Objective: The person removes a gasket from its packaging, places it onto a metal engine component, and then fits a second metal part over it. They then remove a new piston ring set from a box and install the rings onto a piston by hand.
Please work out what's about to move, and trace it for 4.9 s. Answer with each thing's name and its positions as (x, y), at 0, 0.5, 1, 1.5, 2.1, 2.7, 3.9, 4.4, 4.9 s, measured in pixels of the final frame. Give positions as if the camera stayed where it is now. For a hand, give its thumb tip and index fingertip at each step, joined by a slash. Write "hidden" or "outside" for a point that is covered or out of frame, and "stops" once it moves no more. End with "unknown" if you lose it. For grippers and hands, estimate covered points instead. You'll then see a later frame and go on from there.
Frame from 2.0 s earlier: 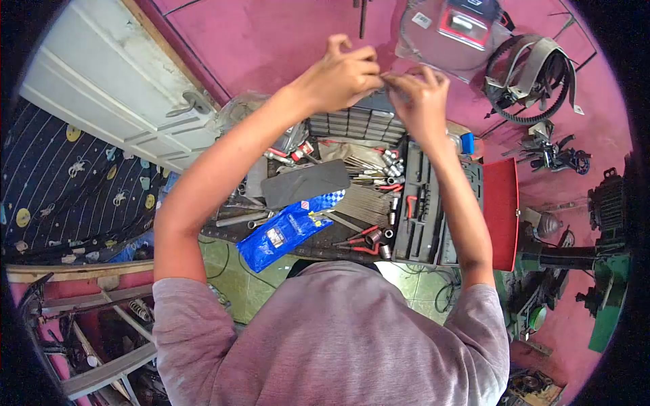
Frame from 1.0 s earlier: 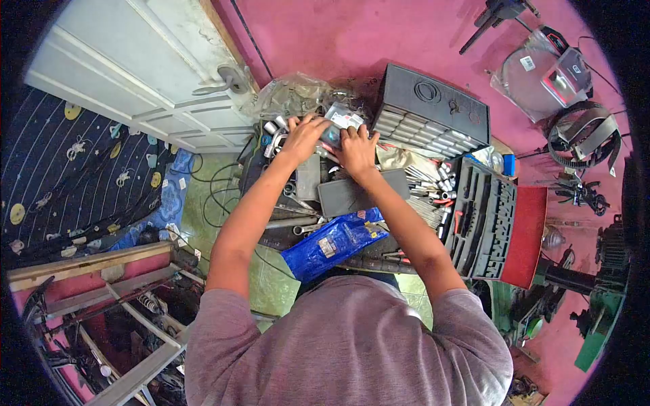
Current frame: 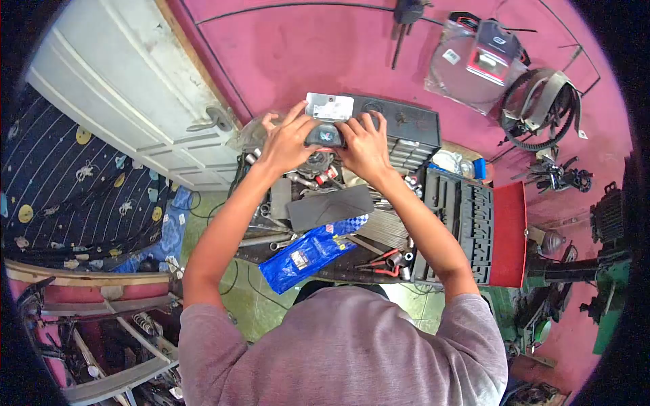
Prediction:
small Moto Racing blister pack: (327, 120) (456, 78) (524, 50) (520, 48) (501, 48) (493, 47) hidden (503, 56) (503, 56)
left hand: (315, 149)/(317, 125) (440, 110)/(449, 85) (507, 76)/(525, 57) (506, 74)/(525, 55) (495, 74)/(505, 53) (481, 72)/(495, 52) (364, 209)/(363, 207) (312, 238)/(306, 219) (311, 231)/(306, 207)
right hand: (339, 150)/(338, 126) (461, 118)/(472, 84) (529, 89)/(545, 63) (526, 85)/(539, 60) (512, 82)/(521, 57) (504, 82)/(513, 57) (372, 215)/(369, 206) (343, 236)/(335, 213) (354, 219)/(338, 186)

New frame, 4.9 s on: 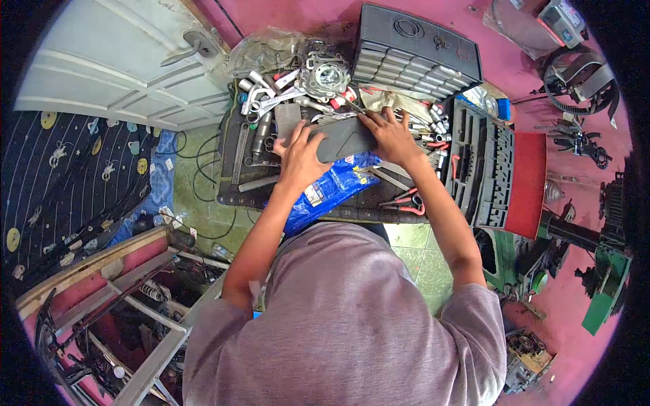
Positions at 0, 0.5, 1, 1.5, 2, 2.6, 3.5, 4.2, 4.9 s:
dark grey sandpaper sheet: (343, 138) (370, 173) (370, 185) (381, 183) stops
grey cylinder gasket: (326, 74) (326, 74) (326, 74) (324, 76) (322, 83) (324, 85) (320, 74) outside hidden
left hand: (330, 167)/(323, 138) (351, 197)/(356, 170) (355, 182)/(352, 157) (314, 91)/(323, 61) (313, 97)/(316, 70) (316, 101)/(317, 72) (313, 105)/(311, 65) unknown
right hand: (379, 151)/(361, 113) (406, 197)/(394, 161) (379, 167)/(382, 141) (334, 92)/(328, 60) (335, 103)/(326, 71) (336, 101)/(328, 71) (338, 104)/(331, 63) unknown

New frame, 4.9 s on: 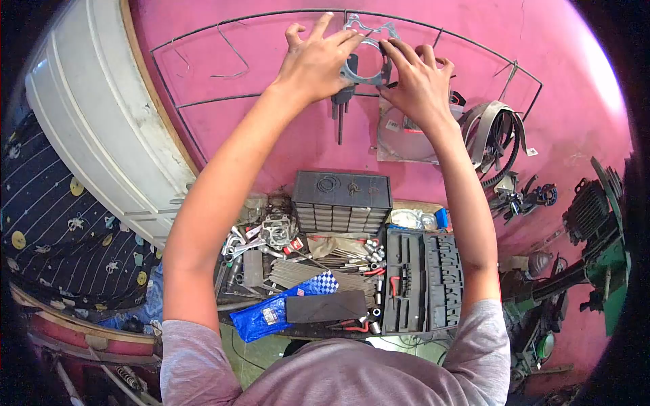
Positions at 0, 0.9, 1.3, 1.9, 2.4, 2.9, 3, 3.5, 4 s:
grey cylinder gasket: (366, 55) (346, 74) (345, 75) stops
dark metal cylinder gasket: hidden hidden hidden hidden (277, 206) (279, 206) (280, 206) (271, 202) (261, 189)
left hand: (347, 76)/(362, 35) (331, 95)/(340, 59) (328, 101)/(335, 63) (284, 168)/(287, 162) (268, 217)/(272, 212) (266, 219)/(270, 212) (266, 218)/(271, 213) (262, 206)/(262, 203) (249, 178)/(248, 173)
right hand: (389, 83)/(386, 41) (366, 97)/(361, 60) (366, 92)/(360, 62) (299, 175)/(297, 168) (278, 219)/(281, 218) (278, 219)/(283, 218) (280, 219)/(284, 219) (276, 209)/(280, 205) (269, 175)/(267, 169)

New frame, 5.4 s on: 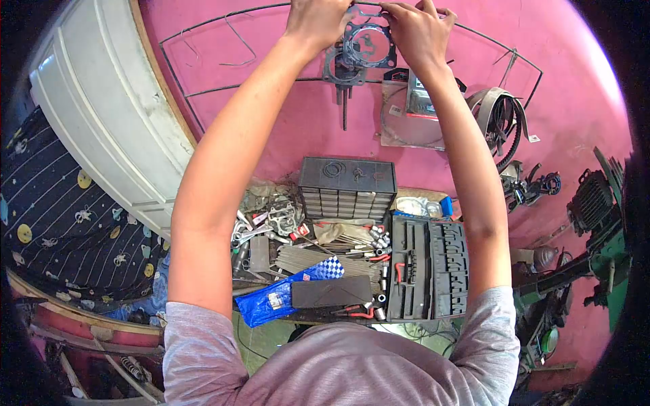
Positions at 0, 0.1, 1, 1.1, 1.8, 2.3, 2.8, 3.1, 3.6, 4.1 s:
dark metal cylinder gasket: (368, 42) (366, 41) (349, 58) (348, 58) (349, 68) stops
left hand: (351, 11)/(350, 3) (349, 11)/(347, 2) (339, 25)/(340, 13) (335, 33)/(335, 20) (321, 69)/(319, 58) (279, 186)/(281, 178) (279, 235)/(279, 216) (280, 235)/(280, 219) (277, 233)/(275, 214) (279, 228)/(277, 211)
right hand: (384, 15)/(384, 6) (384, 15)/(384, 8) (368, 36)/(367, 28) (366, 37)/(365, 30) (366, 63)/(366, 53) (292, 189)/(293, 185) (291, 230)/(289, 219) (293, 232)/(289, 220) (289, 232)/(283, 213) (291, 225)/(286, 207)

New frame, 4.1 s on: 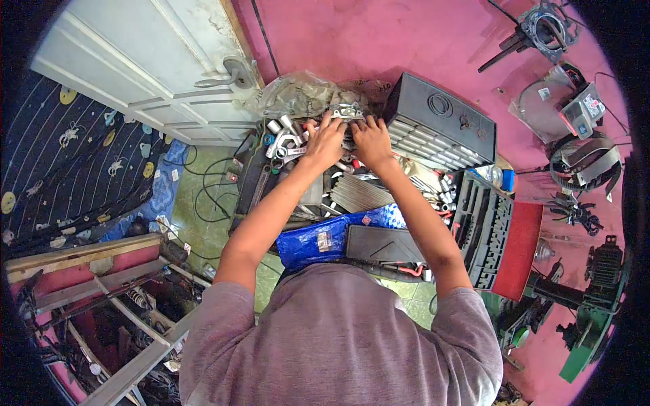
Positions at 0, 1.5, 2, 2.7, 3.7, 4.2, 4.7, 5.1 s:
silver head gasket: (347, 130) (410, 99) (531, 79) hidden (571, 30) (549, 23) (562, 29) (557, 34)
left hand: (341, 151)/(342, 128) (387, 132)/(405, 81) (500, 105)/(537, 73) unknown
right hand: (357, 149)/(354, 125) (418, 134)/(428, 89) (533, 120)/(556, 88) unknown

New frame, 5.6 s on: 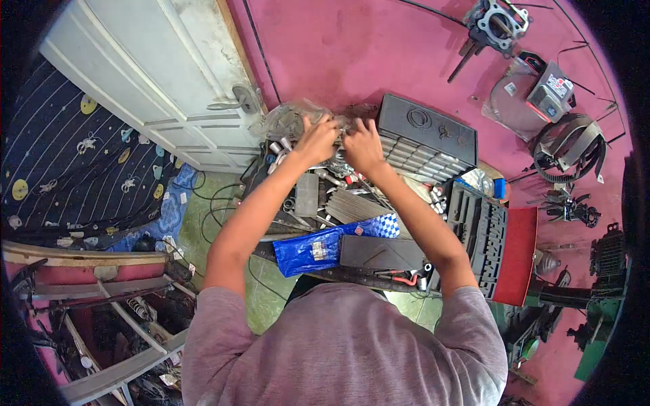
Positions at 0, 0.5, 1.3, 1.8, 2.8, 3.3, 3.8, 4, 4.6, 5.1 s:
thin worn cylinder gasket: (345, 155) (339, 152) (340, 153) (341, 154) (351, 154) (434, 151) (497, 136) (545, 96) (560, 45) (527, 38)
left hand: (329, 143)/(336, 137) (325, 166)/(332, 148) (325, 171)/(336, 146) (326, 174)/(338, 148) (336, 178)/(347, 145) (406, 174)/(427, 135) (457, 155)/(490, 115) (496, 100)/(533, 65) (510, 36)/(542, 10) (485, 41)/(515, 13)
right hand: (348, 151)/(351, 144) (342, 174)/(348, 152) (345, 175)/(349, 148) (342, 179)/(351, 152) (358, 183)/(364, 142) (432, 180)/(452, 136) (489, 167)/(519, 124) (522, 120)/(556, 83) (539, 63)/(565, 35) (507, 60)/(533, 27)

